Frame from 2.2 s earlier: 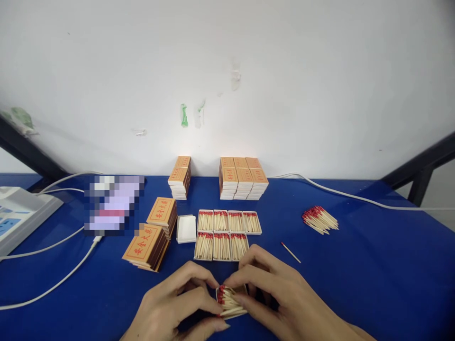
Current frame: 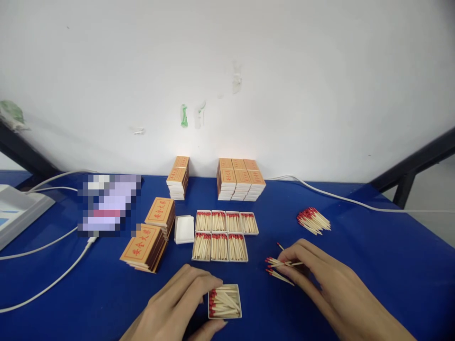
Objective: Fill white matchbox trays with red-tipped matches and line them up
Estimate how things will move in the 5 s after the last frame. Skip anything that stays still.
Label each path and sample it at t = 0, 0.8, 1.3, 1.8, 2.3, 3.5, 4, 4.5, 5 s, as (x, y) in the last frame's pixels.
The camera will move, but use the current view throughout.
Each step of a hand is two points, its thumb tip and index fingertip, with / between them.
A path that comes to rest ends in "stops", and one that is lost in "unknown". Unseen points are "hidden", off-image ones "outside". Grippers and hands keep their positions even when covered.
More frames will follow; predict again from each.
small bunch of red-tipped matches: (281, 269) (224, 298) (226, 301) (230, 304) (229, 299) (228, 294) hidden hidden hidden
left hand: (220, 305)/(224, 288) (217, 314)/(218, 302) (215, 300)/(226, 301) (210, 302)/(227, 305) (226, 309)/(233, 302) (220, 305)/(224, 285) (215, 310)/(223, 272) (214, 307)/(221, 266) (215, 308)/(220, 265)
right hand: (275, 258)/(278, 271) (229, 306)/(224, 305) (224, 296)/(232, 305) (234, 290)/(236, 298) (232, 285)/(236, 292) (233, 286)/(258, 288) (238, 271)/(226, 271) (227, 284)/(220, 291) (239, 292)/(248, 303)

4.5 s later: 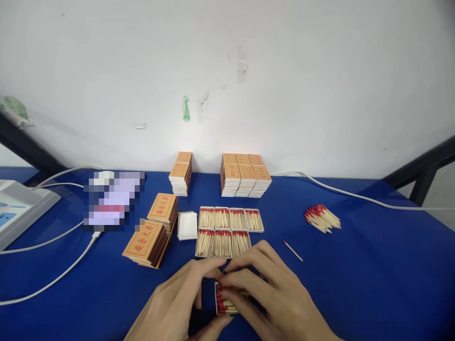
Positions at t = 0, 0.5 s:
right hand: (230, 281)/(224, 289) (243, 289)/(252, 301)

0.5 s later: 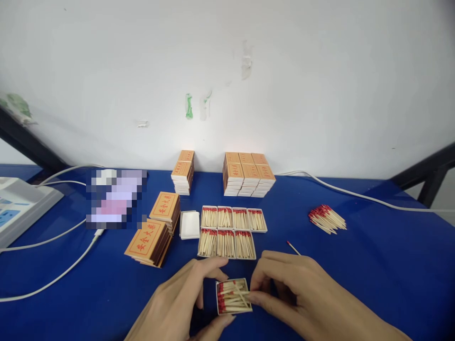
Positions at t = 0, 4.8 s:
right hand: (247, 291)/(256, 303) (240, 277)/(236, 277)

